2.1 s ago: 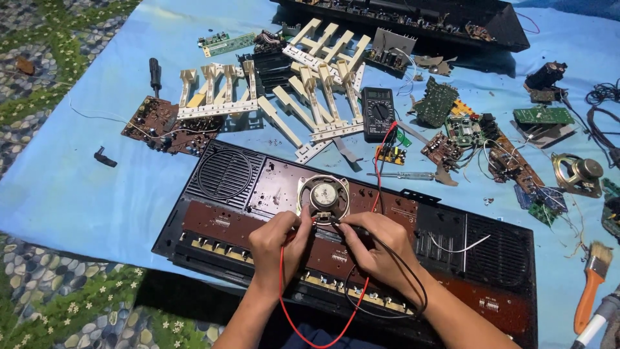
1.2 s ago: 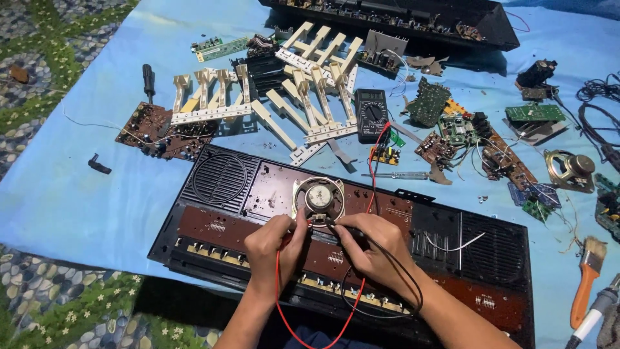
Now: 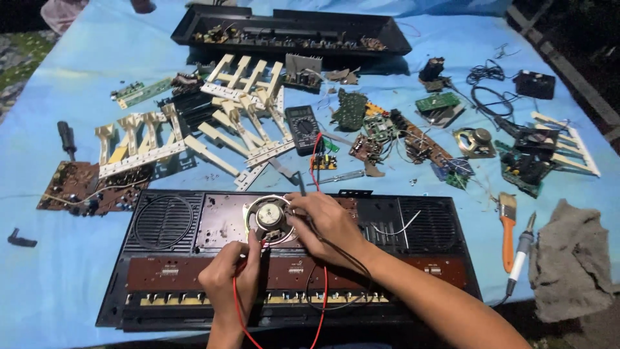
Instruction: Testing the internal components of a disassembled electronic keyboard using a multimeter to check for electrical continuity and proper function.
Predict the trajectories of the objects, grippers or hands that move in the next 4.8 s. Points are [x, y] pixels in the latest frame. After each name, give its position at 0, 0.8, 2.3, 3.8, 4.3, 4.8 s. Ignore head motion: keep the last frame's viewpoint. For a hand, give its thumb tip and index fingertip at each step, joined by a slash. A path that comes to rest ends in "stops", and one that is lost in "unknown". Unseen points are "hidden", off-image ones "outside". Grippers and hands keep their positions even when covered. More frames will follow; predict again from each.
round speaker with grey magnet and attached wires: [269, 218] [270, 167] [180, 200] stops
round speaker with pale shiny magnet: [475, 142] [475, 142] [475, 142] [442, 166] [343, 213] [290, 226]
red multimeter probe with lead: [245, 260] [241, 260] [244, 258] [256, 269] [248, 275] [246, 278]
black multimeter probe with lead: [301, 188] [290, 155] hidden [489, 146] [353, 183] [289, 195]
left hand: [251, 237]/[249, 257] [245, 233]/[247, 253] [248, 237]/[248, 256] [256, 247]/[256, 269] [251, 249]/[252, 267] [249, 250]/[249, 270]
right hand: [293, 222]/[292, 207] [275, 178]/[281, 167] [278, 145]/[271, 121] [457, 175]/[485, 172] [352, 220]/[349, 201] [301, 234]/[309, 222]

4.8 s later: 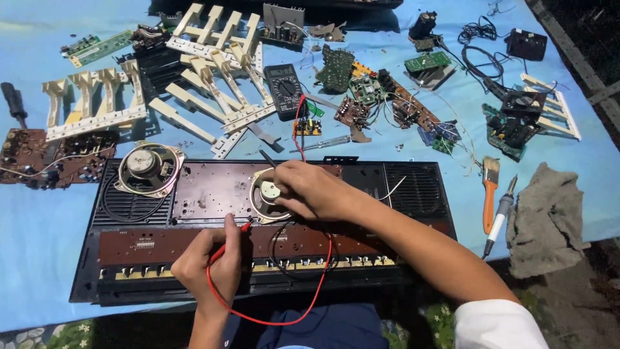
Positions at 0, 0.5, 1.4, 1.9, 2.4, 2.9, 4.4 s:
round speaker with pale shiny magnet: [272, 193] [276, 193] [276, 193] [261, 196] [255, 193] [251, 181] [220, 194]
red multimeter probe with lead: [226, 247] [231, 248] [228, 234] [202, 223] [197, 221] [197, 223] [205, 226]
black multimeter probe with lead: [270, 161] [402, 180] [363, 156] [276, 159] [265, 156] [272, 148] [273, 187]
short white wire: [390, 193] [377, 200] [428, 135] stops
left hand: [228, 218]/[228, 239] [234, 220]/[235, 242] [234, 204]/[236, 228] [207, 193]/[207, 219] [199, 193]/[204, 219] [199, 193]/[203, 220] [219, 195]/[217, 223]
right hand: [283, 201]/[291, 189] [395, 211]/[417, 204] [367, 163]/[354, 155] [272, 203]/[282, 180] [260, 195]/[264, 173] [247, 182]/[261, 157] [282, 176]/[278, 179]

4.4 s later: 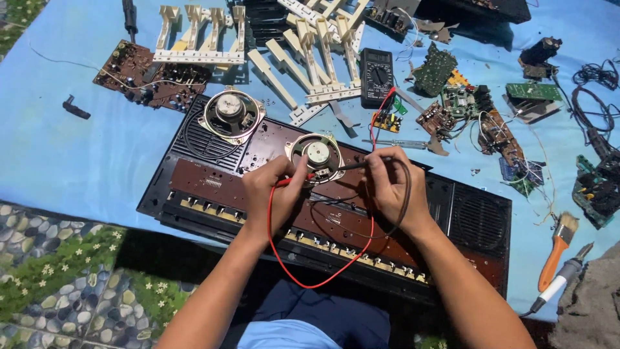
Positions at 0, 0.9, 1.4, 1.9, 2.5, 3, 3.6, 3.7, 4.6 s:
black multimeter probe with lead: [356, 165] [343, 171] [344, 171] [344, 172] [344, 170] [350, 167] stops
right hand: [370, 157]/[364, 159] [347, 168]/[346, 166] [349, 168]/[347, 165] [349, 168]/[347, 165] [346, 166]/[344, 163] stops

